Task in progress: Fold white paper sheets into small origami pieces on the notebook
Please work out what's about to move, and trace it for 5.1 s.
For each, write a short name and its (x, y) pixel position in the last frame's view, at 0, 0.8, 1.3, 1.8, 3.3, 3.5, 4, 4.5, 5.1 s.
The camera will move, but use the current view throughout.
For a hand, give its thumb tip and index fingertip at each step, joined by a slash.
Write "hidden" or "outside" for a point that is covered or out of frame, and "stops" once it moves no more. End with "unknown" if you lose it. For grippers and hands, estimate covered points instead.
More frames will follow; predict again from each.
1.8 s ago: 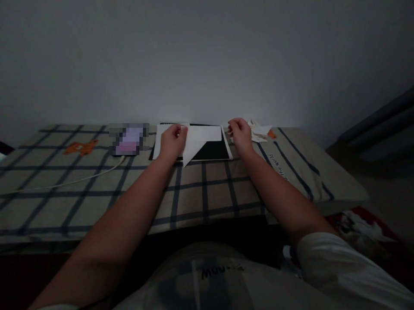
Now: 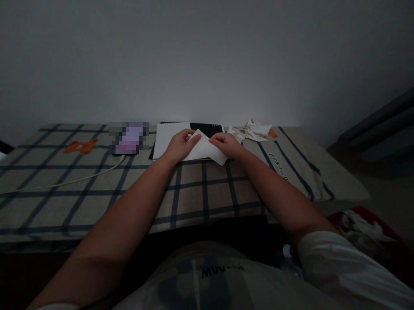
white paper folded into a triangle: (202, 149) (206, 155) (206, 157) (205, 157) (192, 149) (192, 149) (194, 164) (191, 167) (189, 168)
left hand: (200, 136)/(197, 138) (206, 145)/(198, 150) (208, 147)/(198, 153) (208, 145)/(199, 151) (191, 132)/(185, 141) (189, 132)/(184, 140) (200, 148)/(199, 150) (201, 150)/(194, 156) (201, 148)/(200, 152)

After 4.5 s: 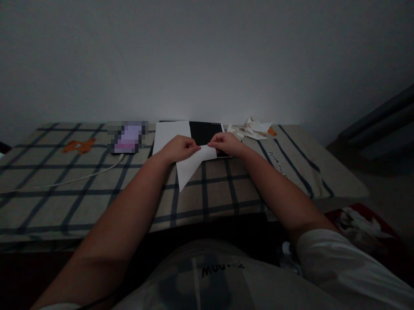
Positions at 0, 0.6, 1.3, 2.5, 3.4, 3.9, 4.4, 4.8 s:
white paper folded into a triangle: (190, 165) (188, 167) (194, 160) (194, 146) (198, 140) (200, 144) stops
left hand: (201, 148)/(193, 155) (200, 147)/(199, 151) (198, 143)/(195, 147) (182, 131)/(187, 126) (191, 139)/(188, 122) (197, 141)/(197, 126) stops
right hand: (206, 145)/(211, 147) (203, 145)/(209, 147) (208, 138)/(214, 141) (213, 131)/(218, 137) (219, 131)/(220, 134) (205, 139)/(205, 135) (200, 144)/(203, 139) (208, 135)/(206, 138)

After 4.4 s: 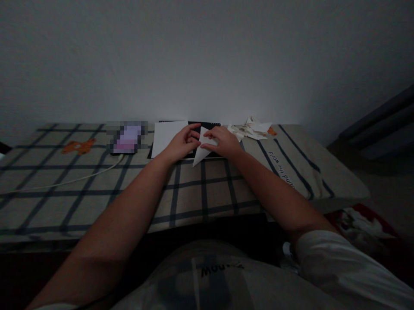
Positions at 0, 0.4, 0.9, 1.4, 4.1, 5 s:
white paper folded into a triangle: (203, 146) (202, 146) (198, 152) (197, 155) (196, 155) (195, 158)
left hand: (200, 144)/(201, 127) (198, 144)/(199, 125) (199, 138)/(199, 137) (199, 141)/(198, 143) stops
right hand: (200, 145)/(203, 139) (207, 136)/(205, 139) (203, 143)/(201, 144) (206, 132)/(209, 136) unknown

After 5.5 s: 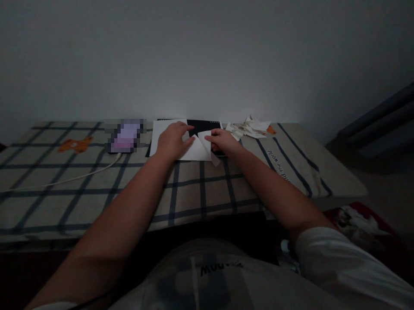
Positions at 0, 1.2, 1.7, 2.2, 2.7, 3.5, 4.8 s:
white paper folded into a triangle: (196, 151) (194, 147) (194, 148) (193, 150) (195, 146) (195, 145) (193, 139)
small white paper strip: (210, 149) (203, 141) (203, 143) stops
left hand: (193, 139)/(193, 131) (193, 147)/(200, 141) (191, 146)/(200, 140) (195, 147)/(199, 140) stops
right hand: (205, 138)/(205, 136) (208, 143)/(204, 139) (208, 144)/(209, 145) (206, 146)/(202, 141) (209, 143)/(206, 144) (207, 146)/(203, 144) (206, 144)/(207, 145)

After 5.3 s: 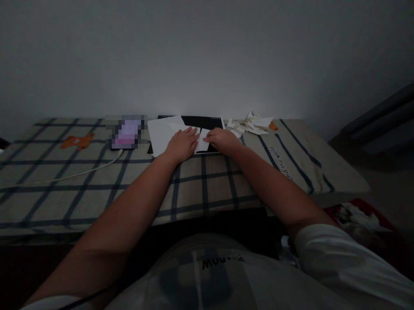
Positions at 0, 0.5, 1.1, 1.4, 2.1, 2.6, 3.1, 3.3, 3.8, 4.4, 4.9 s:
small white paper strip: (204, 140) (205, 138) (205, 138) (206, 137) (206, 136) (207, 136) stops

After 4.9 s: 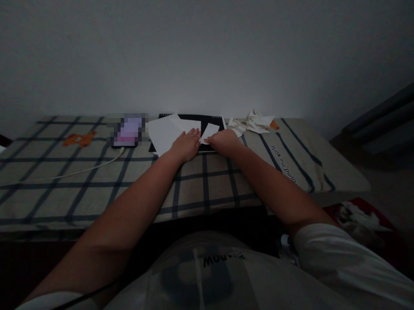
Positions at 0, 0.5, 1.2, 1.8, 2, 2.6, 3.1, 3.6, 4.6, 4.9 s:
small white paper strip: (210, 132) (209, 130) (213, 132) (213, 130) (218, 123) (215, 130) (207, 133) stops
left hand: (199, 141)/(200, 132) (198, 142)/(200, 132) (198, 141)/(200, 132) (199, 143)/(201, 127) (201, 140)/(200, 116) (204, 141)/(208, 137) (204, 136)/(200, 124) (204, 134)/(200, 130) (200, 131)/(198, 132) (201, 132)/(198, 133)
right hand: (207, 141)/(211, 142) (210, 143)/(208, 143) (209, 143)/(213, 145) (213, 136)/(208, 135) (223, 114)/(220, 114) (220, 123)/(216, 120) (207, 126)/(207, 130) (207, 132)/(208, 133) stops

